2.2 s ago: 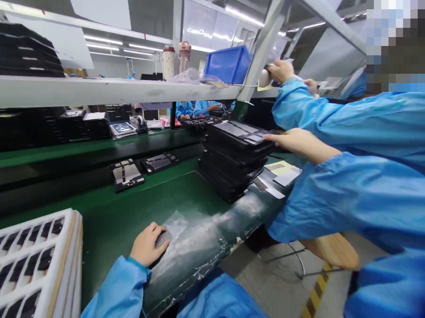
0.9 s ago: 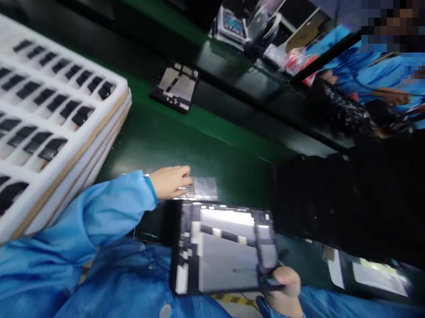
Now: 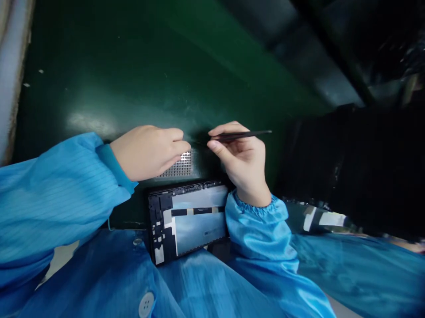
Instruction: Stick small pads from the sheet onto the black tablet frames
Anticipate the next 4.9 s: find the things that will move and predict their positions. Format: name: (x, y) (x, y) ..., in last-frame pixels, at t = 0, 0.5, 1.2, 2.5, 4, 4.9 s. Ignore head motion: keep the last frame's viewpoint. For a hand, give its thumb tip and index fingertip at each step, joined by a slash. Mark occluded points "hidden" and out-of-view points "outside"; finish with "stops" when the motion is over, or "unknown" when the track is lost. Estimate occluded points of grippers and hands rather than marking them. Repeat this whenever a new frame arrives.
black tweezers: (238, 135) (223, 135) (220, 206) (247, 192) (268, 198) (228, 142)
right hand: (204, 142)/(209, 135) (199, 146)/(203, 141) (187, 202)/(195, 197) (219, 186)/(225, 183) (241, 189)/(249, 188) (199, 157)/(200, 150)

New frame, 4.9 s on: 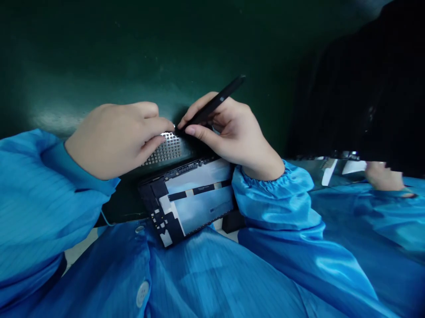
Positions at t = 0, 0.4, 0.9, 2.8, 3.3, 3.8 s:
black tablet frame: (191, 199) (191, 199) (191, 199) hidden (197, 189) hidden
black tweezers: (212, 104) (284, 118) (277, 161) (286, 219) (231, 229) hidden
right hand: (180, 133)/(182, 123) (235, 125)/(241, 123) (238, 155)/(245, 154) (255, 206)/(262, 208) (218, 226)/(219, 226) (403, 1)/(354, 24)

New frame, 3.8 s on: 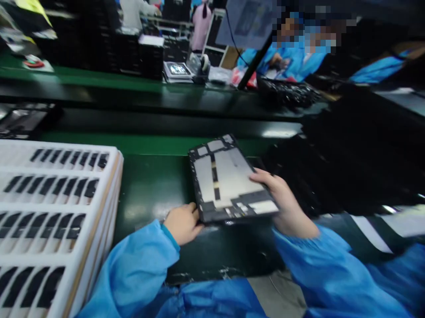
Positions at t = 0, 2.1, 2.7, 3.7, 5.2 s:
black tablet frame: (229, 181) (150, 147) (150, 147) hidden hidden
black tablet frame: hidden (299, 300) (249, 265) (226, 252) (226, 252)
black tweezers: hidden (318, 240) (262, 198) (225, 201) (231, 203)
left hand: (202, 228)/(199, 216) outside/(223, 254) (205, 242)/(196, 220) (198, 211)/(196, 211) (199, 213)/(200, 206)
right hand: (248, 172)/(245, 173) (313, 263)/(277, 250) (255, 191)/(241, 199) (216, 215)/(215, 212) (219, 216)/(218, 211)

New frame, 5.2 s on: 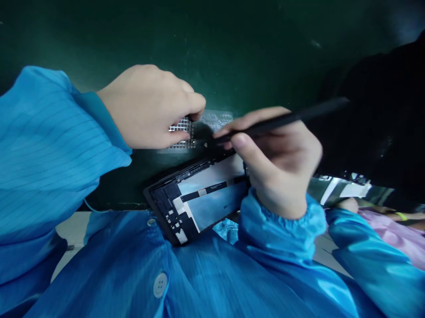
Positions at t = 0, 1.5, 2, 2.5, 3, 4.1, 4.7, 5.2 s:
black tablet frame: (199, 196) (199, 196) (199, 196) (199, 196) (199, 196) (199, 196) (229, 191) (214, 183)
black tweezers: (279, 122) (318, 127) (293, 161) (245, 120) (327, 136) (241, 126) (306, 205) (309, 210)
left hand: (181, 128)/(187, 118) (184, 121)/(184, 117) (193, 122)/(183, 115) (188, 124)/(180, 117) (191, 124)/(181, 114) (182, 129)/(176, 113) (198, 210)/(176, 168) (188, 206)/(175, 153)
right hand: (225, 143)/(228, 133) (261, 136)/(264, 131) (248, 158)/(255, 152) (208, 140)/(207, 132) (275, 137)/(273, 135) (207, 142)/(205, 137) (281, 199)/(283, 197) (273, 201)/(283, 201)

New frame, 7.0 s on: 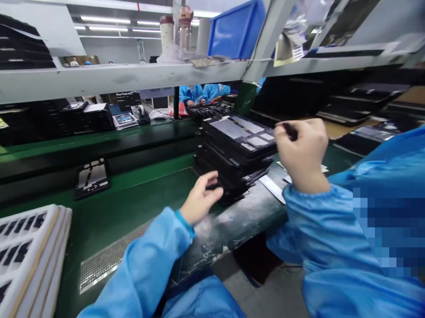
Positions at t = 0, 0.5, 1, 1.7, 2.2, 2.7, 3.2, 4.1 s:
black tablet frame: (240, 133) (242, 135) (214, 191) (174, 272) stops
black tweezers: (290, 132) (298, 139) (231, 172) (154, 210) (152, 213) (156, 218) (165, 259) (152, 214)
left hand: (221, 185)/(217, 175) (219, 135)/(217, 135) unknown
right hand: (264, 132)/(270, 136) (274, 133)/(275, 140) unknown

